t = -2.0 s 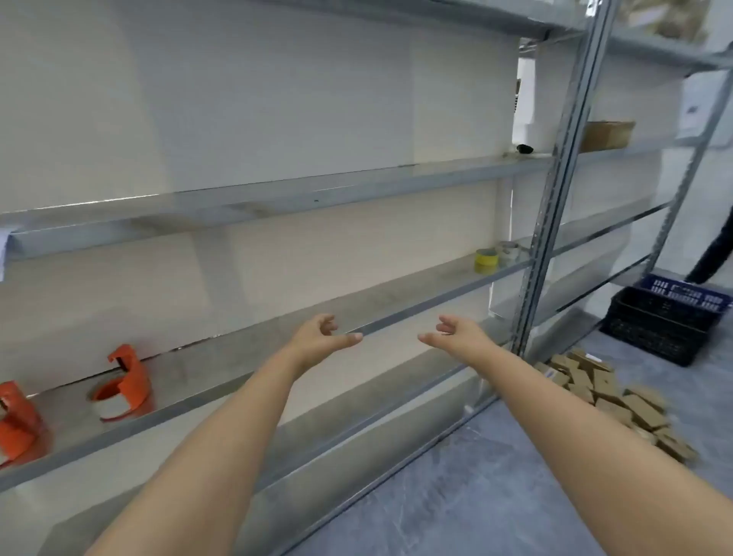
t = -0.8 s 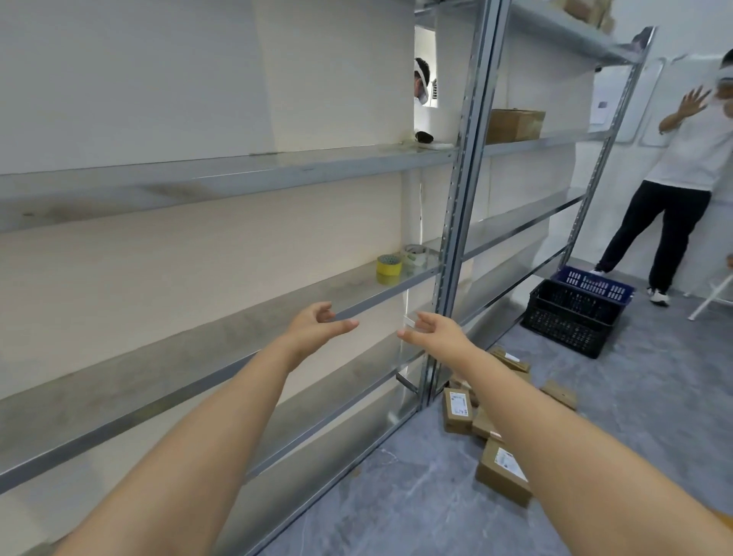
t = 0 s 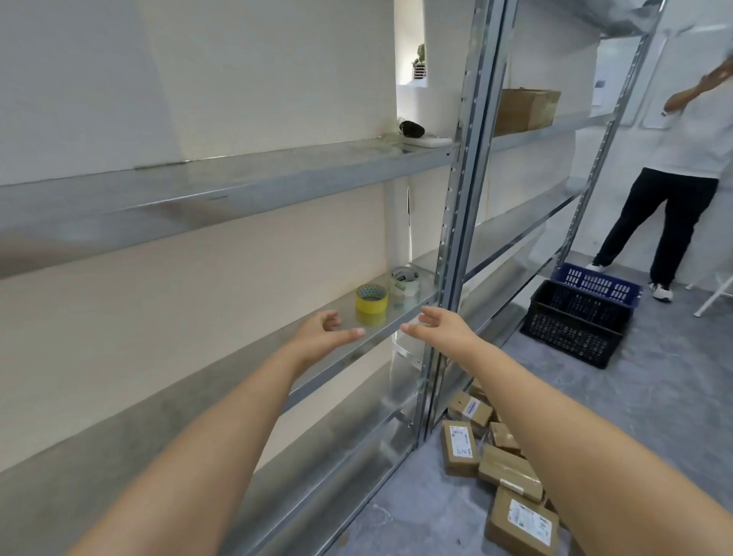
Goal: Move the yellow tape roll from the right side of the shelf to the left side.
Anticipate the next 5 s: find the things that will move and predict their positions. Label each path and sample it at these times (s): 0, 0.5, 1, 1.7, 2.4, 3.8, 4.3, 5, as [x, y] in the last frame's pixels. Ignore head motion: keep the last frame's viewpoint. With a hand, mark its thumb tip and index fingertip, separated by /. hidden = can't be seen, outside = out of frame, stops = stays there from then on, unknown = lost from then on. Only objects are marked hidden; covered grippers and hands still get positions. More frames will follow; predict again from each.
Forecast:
yellow tape roll: [371, 299] [371, 299] [371, 299] [365, 295] [279, 318] outside outside outside
left hand: [364, 332]/[337, 312] [371, 280]/[345, 273] [372, 300]/[343, 293] [368, 308]/[353, 295] [284, 340]/[254, 330] outside outside outside
right hand: [400, 325]/[421, 305] [397, 279]/[407, 268] [383, 295]/[384, 285] [372, 302]/[369, 290] [291, 331]/[277, 315] outside outside outside

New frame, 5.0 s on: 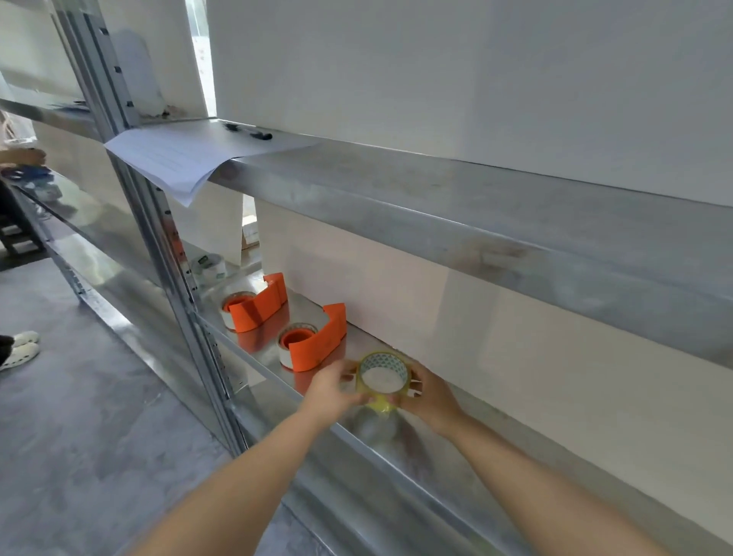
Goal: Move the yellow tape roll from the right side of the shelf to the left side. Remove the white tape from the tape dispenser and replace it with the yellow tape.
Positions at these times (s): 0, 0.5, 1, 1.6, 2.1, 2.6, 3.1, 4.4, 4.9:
yellow tape roll: [383, 379] [326, 354] [286, 339] [228, 312] stops
orange tape dispenser: [318, 340] [318, 340] [318, 340] [320, 337] [325, 336] [336, 315] [335, 309] [328, 318] [341, 307]
thin white tape roll: [295, 346] [295, 346] [295, 346] [293, 341] [296, 340] [301, 327] [291, 314] [294, 289] [277, 301]
left hand: [374, 400]/[360, 364] [347, 392]/[351, 366] [332, 384]/[348, 342] [280, 365]/[296, 314] [291, 336]/[301, 328] [289, 324]/[304, 320] [290, 300]/[303, 307] [299, 308]/[314, 308] [286, 300]/[303, 306]
right hand: [386, 402]/[395, 370] [347, 393]/[370, 373] [335, 380]/[394, 359] [277, 350]/[312, 318] [294, 356]/[298, 341] [329, 343]/[331, 322] [282, 317]/[286, 316] [305, 302]/[298, 296] [278, 317]/[281, 316]

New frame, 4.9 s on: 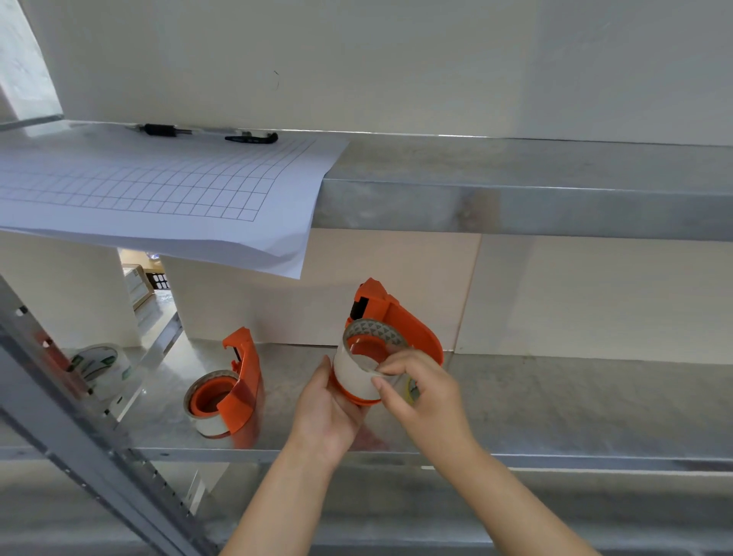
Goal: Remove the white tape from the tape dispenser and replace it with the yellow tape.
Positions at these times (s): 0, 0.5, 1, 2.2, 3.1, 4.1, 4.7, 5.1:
yellow tape roll: [411, 391] [411, 391] [411, 391] [435, 401] [381, 349] [377, 343] [376, 359] [371, 354]
orange tape dispenser: [387, 332] [385, 333] [366, 337] [345, 359] [368, 330] [382, 332] [384, 350] [382, 354]
thin white tape roll: [369, 359] [370, 350] [488, 332] [519, 399] stops
left hand: [331, 354]/[365, 350] [333, 352]/[366, 347] [327, 350]/[340, 344] [307, 363]/[325, 354] [367, 314]/[377, 319] [379, 320]/[387, 316] [380, 343]/[382, 342] [391, 374]/[378, 355]
right hand: [375, 378]/[380, 374] [379, 370]/[382, 367] [486, 349]/[490, 349] [453, 421]/[434, 407] [381, 338]/[377, 340] [385, 321]/[387, 301] [387, 308]/[382, 314] [397, 291]/[396, 302]

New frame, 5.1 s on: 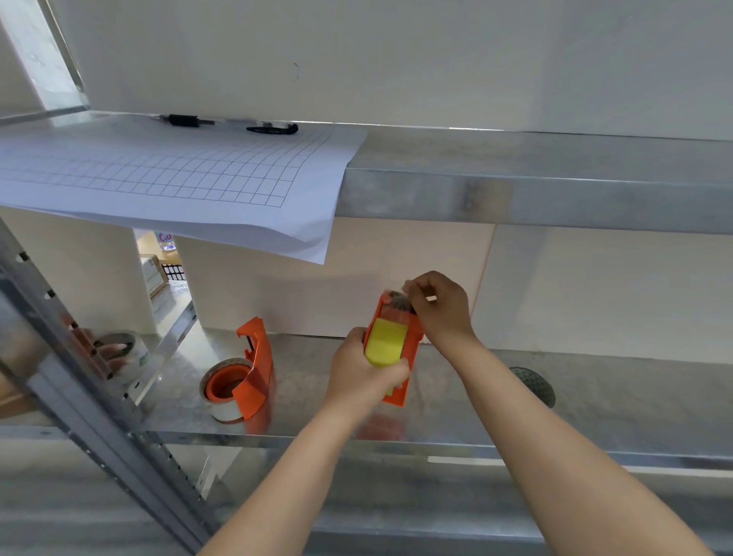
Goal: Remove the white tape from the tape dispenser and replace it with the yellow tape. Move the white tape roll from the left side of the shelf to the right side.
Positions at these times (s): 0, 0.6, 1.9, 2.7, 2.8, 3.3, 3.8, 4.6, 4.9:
yellow tape roll: [386, 343] [374, 369] [362, 358] [368, 391] [368, 390] [364, 388] [364, 388] hidden hidden
orange tape dispenser: [394, 344] [392, 353] [379, 340] [378, 369] [379, 370] [372, 367] [372, 367] [372, 367] hidden
thin white tape roll: [534, 389] [534, 389] [534, 389] [534, 389] [534, 389] [534, 389] [527, 395] outside outside
left hand: [403, 363]/[390, 345] [394, 396]/[378, 363] [354, 351]/[358, 352] [341, 381]/[342, 385] [344, 380]/[335, 373] [455, 336]/[428, 308] [536, 418]/[514, 387] outside/[723, 367] outside
right hand: [409, 283]/[408, 294] [416, 276]/[414, 285] [395, 341]/[380, 339] [394, 370]/[384, 371] [395, 369]/[385, 370] [480, 354]/[485, 342] [546, 416]/[558, 399] [719, 404]/outside outside

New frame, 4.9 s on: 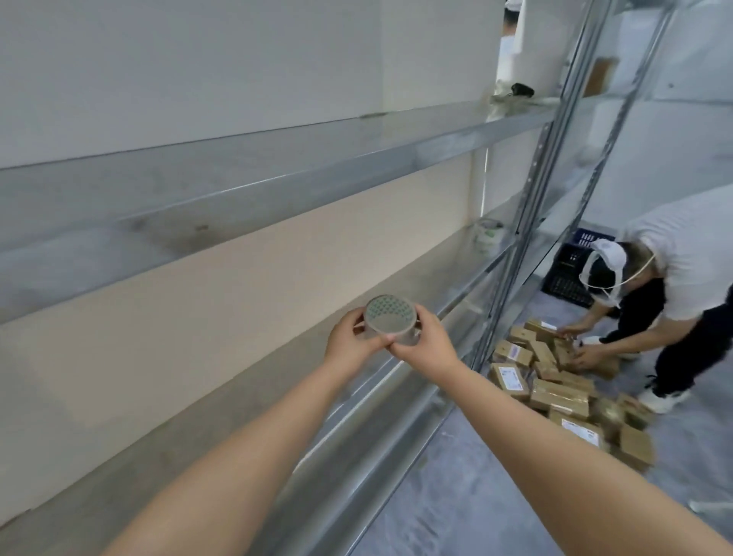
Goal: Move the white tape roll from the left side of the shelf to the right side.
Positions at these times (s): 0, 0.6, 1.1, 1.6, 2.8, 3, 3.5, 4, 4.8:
thin white tape roll: [388, 320] [474, 283] [469, 250] stops
clear tape roll with green-printed core: [489, 233] [489, 233] [489, 233] [489, 233] [487, 230] [485, 233] [482, 237] [469, 224] [407, 259]
left hand: [396, 337]/[376, 310] [483, 290]/[463, 271] [475, 252]/[460, 240] [474, 251]/[455, 241] [505, 232]/[485, 219] [509, 233]/[493, 220] [504, 232]/[486, 227] [493, 220]/[469, 217] [438, 255]/[409, 259]
right hand: [384, 341]/[397, 310] [475, 290]/[486, 268] [469, 250]/[477, 235] [472, 248]/[473, 234] [502, 220]/[495, 212] [507, 235]/[497, 221] [498, 236]/[494, 225] [486, 224]/[481, 214] [439, 260]/[421, 243]

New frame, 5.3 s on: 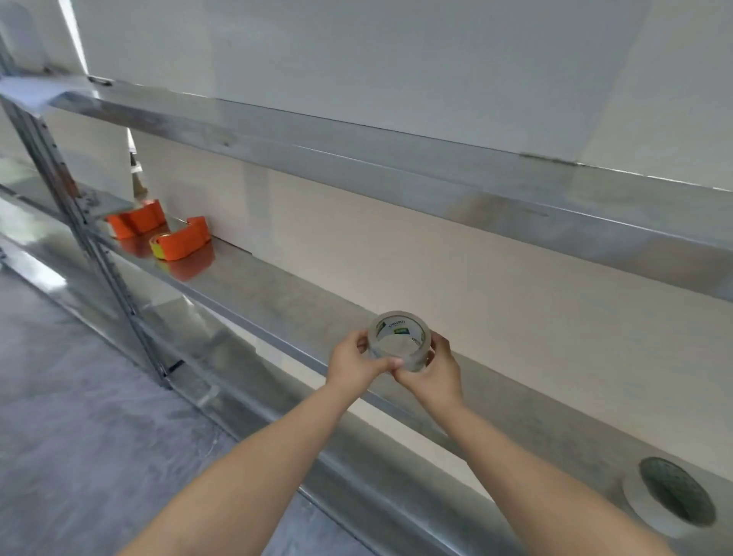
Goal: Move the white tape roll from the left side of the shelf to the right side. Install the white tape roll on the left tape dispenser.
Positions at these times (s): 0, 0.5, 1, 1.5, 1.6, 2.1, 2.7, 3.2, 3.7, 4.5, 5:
clear tape roll with green-printed core: [399, 340] [241, 330] [127, 309] [93, 252] [91, 242] [95, 222] [110, 215] [129, 219] [110, 200] stops
orange tape dispenser with white tape: [135, 220] [135, 220] [135, 220] [135, 220] [135, 220] [135, 220] [135, 220] [135, 220] [135, 220] [128, 219] [119, 202]
left hand: [402, 362]/[372, 333] [258, 352]/[239, 326] [150, 333]/[131, 311] [110, 273]/[93, 256] [107, 261]/[92, 248] [110, 240]/[101, 228] [120, 234]/[130, 220] [134, 235]/[142, 220] [129, 211]/[140, 196] [115, 216]/[121, 217] [99, 193]/[106, 196]
right hand: [387, 363]/[415, 336] [242, 356]/[280, 325] [134, 337]/[176, 305] [98, 275]/[135, 253] [96, 266]/[132, 244] [98, 243]/[134, 228] [118, 235]/[145, 223] [133, 241]/[170, 233] [123, 217]/[148, 200] [107, 214]/[123, 212] [118, 200]/[121, 197]

